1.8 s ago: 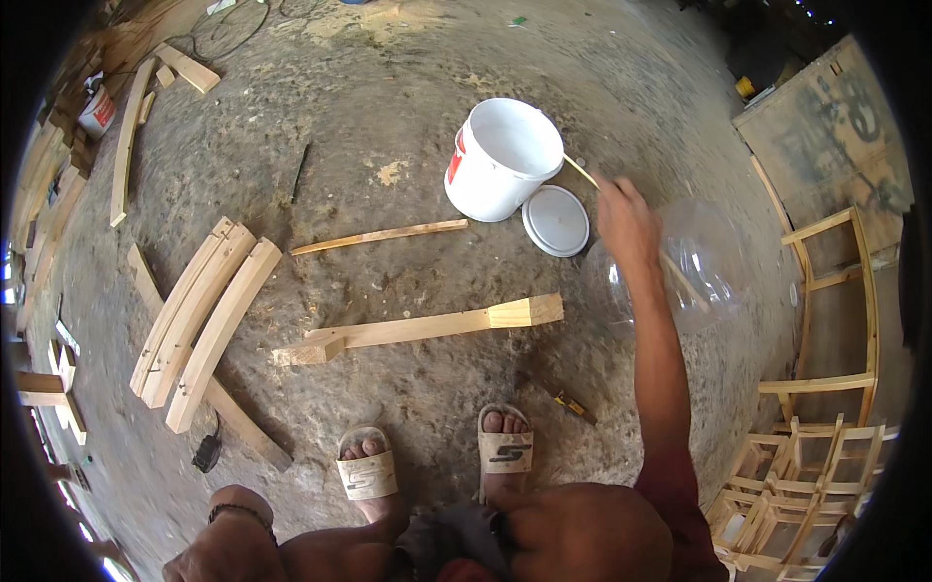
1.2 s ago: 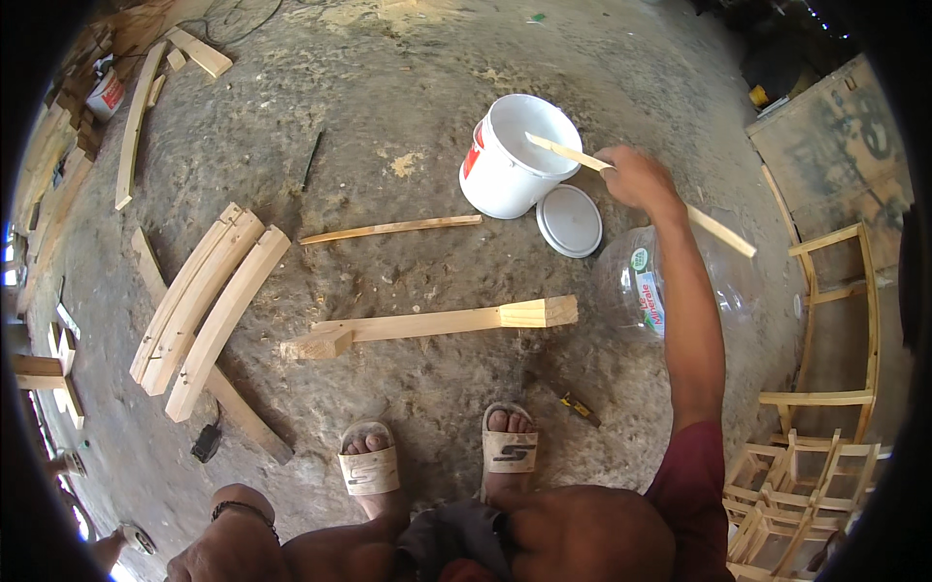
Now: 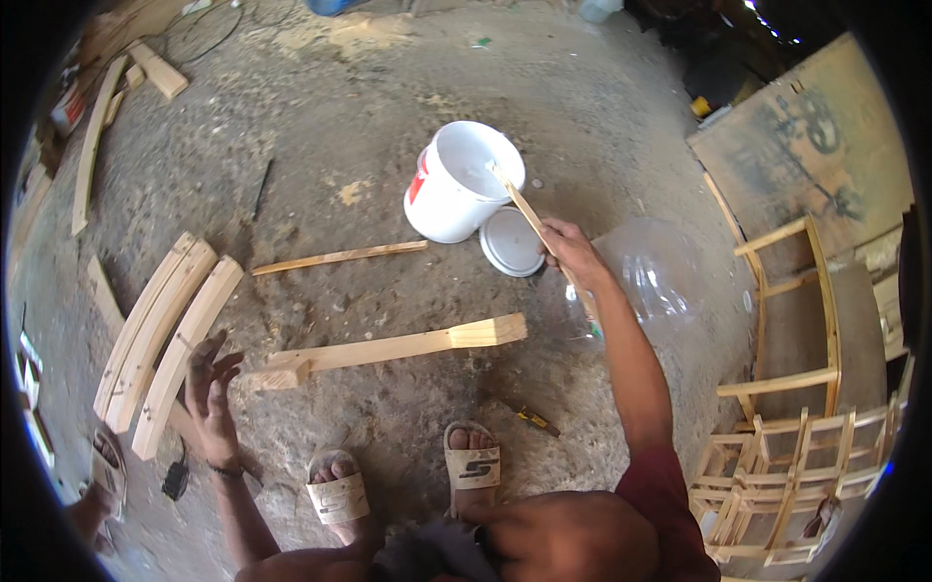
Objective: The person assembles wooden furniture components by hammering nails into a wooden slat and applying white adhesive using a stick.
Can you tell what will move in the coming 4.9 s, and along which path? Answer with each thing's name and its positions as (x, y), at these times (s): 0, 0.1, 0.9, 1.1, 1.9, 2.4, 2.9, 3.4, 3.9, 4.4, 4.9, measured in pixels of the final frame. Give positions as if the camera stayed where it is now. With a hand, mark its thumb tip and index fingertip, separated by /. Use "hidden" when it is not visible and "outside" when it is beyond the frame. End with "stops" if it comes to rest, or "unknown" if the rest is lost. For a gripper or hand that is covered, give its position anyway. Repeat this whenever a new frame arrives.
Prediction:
thin flat wooden glue stick: (553, 247) (552, 248) (425, 291) (393, 290) (367, 288) (365, 293) (398, 301) (422, 286) (365, 292) (388, 302) (379, 278)
long wooden frame piece with end blocks: (390, 348) (390, 348) (356, 369) (358, 367) stops
left hand: (213, 381)/(209, 338) (226, 386)/(219, 339) (281, 396)/(267, 360) (284, 388)/(274, 355) stops
right hand: (538, 229)/(530, 231) (541, 233)/(532, 236) (458, 298)/(409, 287) (411, 303)/(360, 300) (383, 293)/(340, 301) (375, 308)/(342, 304) (409, 314)/(374, 308) (422, 304)/(385, 299) (373, 312)/(335, 305) (391, 319)/(355, 313) (376, 301)/(347, 292)

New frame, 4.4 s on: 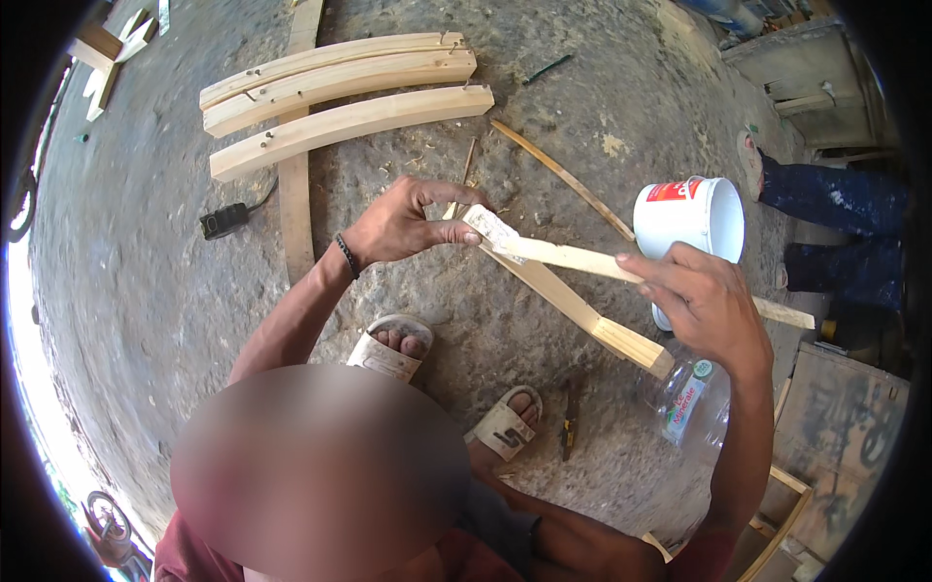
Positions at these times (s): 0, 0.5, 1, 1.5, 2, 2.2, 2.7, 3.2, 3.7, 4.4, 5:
thin flat wooden glue stick: (663, 276) (688, 260) (658, 284) (642, 234) (664, 252) (662, 249) (666, 293) (720, 355) (768, 332) (765, 326) (727, 349)
left hand: (476, 241)/(490, 208) (473, 242)/(485, 208) (476, 241)/(489, 209) (477, 239)/(488, 208) (476, 242)/(490, 208) (475, 241)/(489, 206) (473, 244)/(484, 209) (457, 240)/(465, 201) (452, 243)/(445, 197) (441, 236)/(434, 198) (446, 230)/(441, 199)
right hand: (648, 289)/(628, 257) (668, 271)/(649, 240) (659, 294)/(639, 261) (634, 250)/(609, 221) (652, 266)/(631, 232) (650, 269)/(632, 233) (681, 295)/(665, 286) (730, 372)/(723, 346) (754, 292)/(754, 288) (756, 281)/(752, 281) (737, 308)/(726, 306)

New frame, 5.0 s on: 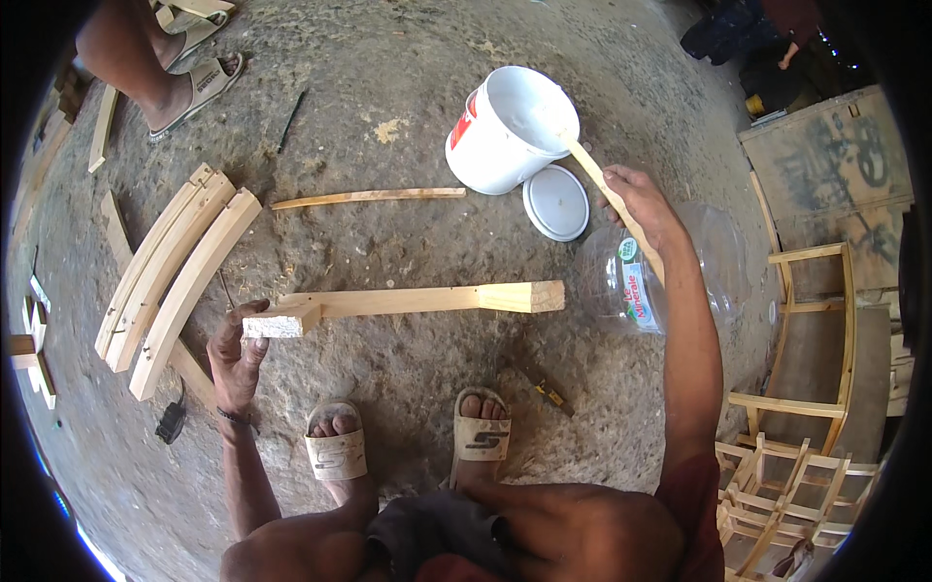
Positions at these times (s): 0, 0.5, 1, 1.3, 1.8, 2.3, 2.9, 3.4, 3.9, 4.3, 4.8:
thin flat wooden glue stick: (629, 218) (636, 290) (625, 359) (632, 357) (624, 358) (603, 371) (635, 388) (648, 380) (640, 367) (625, 365) (652, 373)
right hand: (607, 173)/(597, 180) (645, 299)/(633, 293) (621, 369)/(622, 345) (629, 370)/(629, 344) (620, 364)/(620, 341) (603, 379)/(606, 356) (631, 392)/(627, 368) (639, 381)/(635, 358) (633, 372)/(629, 346) (624, 374)/(621, 348) (641, 374)/(638, 350)

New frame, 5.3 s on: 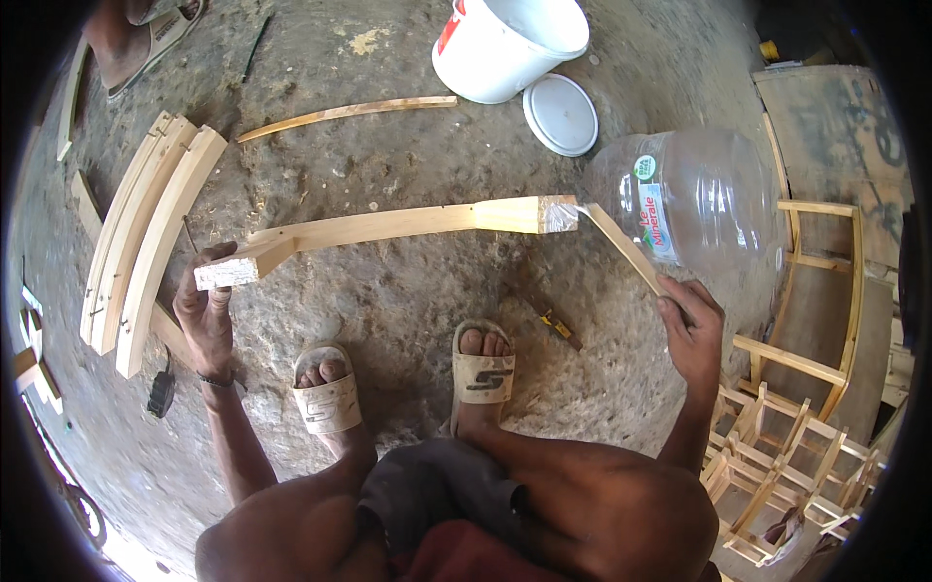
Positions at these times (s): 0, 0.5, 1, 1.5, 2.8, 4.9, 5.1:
thin flat wooden glue stick: (666, 294) (641, 294) (628, 312) (615, 339) (591, 338) (619, 316) (625, 328)
right hand: (658, 303)/(659, 273) (635, 301)/(640, 272) (616, 319)/(623, 289) (605, 349)/(612, 316) (598, 352)/(600, 316) (608, 335)/(610, 302) (622, 334)/(623, 302)

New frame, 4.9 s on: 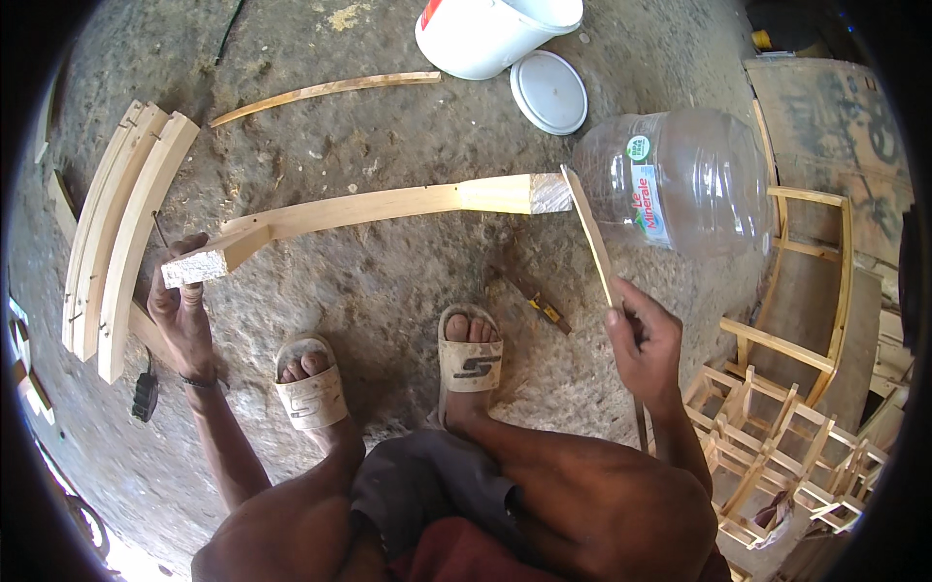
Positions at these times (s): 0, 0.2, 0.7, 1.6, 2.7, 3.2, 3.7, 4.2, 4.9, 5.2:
thin flat wooden glue stick: (613, 303) (619, 315) (644, 280) (566, 243) (572, 256) stops
curved wooden slat with nails: (133, 242) (133, 242) (133, 242) (133, 242) (58, 204) hidden (332, 37) (264, 212) (275, 217) (279, 215)
left hand: (193, 276)/(191, 241) (198, 281)/(195, 245) (194, 280)/(190, 244) (237, 329)/(242, 307) (74, 272)/(30, 270) (78, 250)/(80, 218) (107, 252)/(101, 192) (154, 297)/(135, 244) (171, 276)/(165, 237) (174, 275)/(166, 239)
right hand: (602, 322)/(604, 289) (616, 321)/(618, 289) (644, 291)/(639, 263) (571, 238)/(574, 223) unknown

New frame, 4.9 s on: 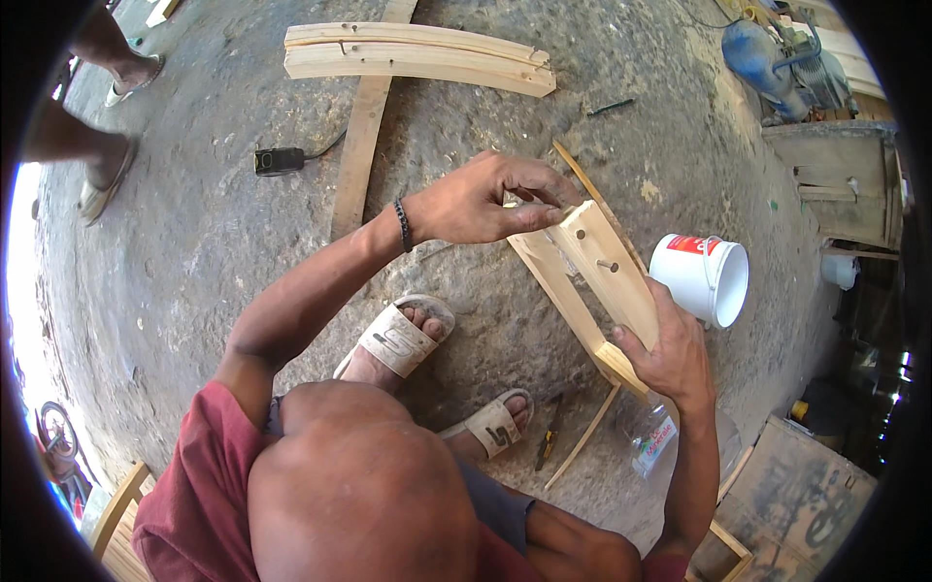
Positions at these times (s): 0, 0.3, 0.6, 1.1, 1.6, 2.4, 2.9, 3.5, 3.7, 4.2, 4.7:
left hand: (555, 224)/(574, 207) (557, 227)/(577, 211) (557, 225)/(576, 208) (549, 258)/(566, 206) (553, 259)/(575, 199) (554, 253)/(575, 201) (553, 258)/(574, 203) (551, 255)/(549, 217) (554, 255)/(548, 220) (550, 259)/(546, 220) (595, 241)/(601, 203)
right hand: (619, 329)/(641, 280) (619, 331)/(642, 282) (616, 329)/(636, 282) (612, 325)/(631, 285) (613, 325)/(631, 282) (613, 327)/(633, 284) (609, 328)/(630, 287) (610, 329)/(629, 286) (611, 328)/(628, 287) stops

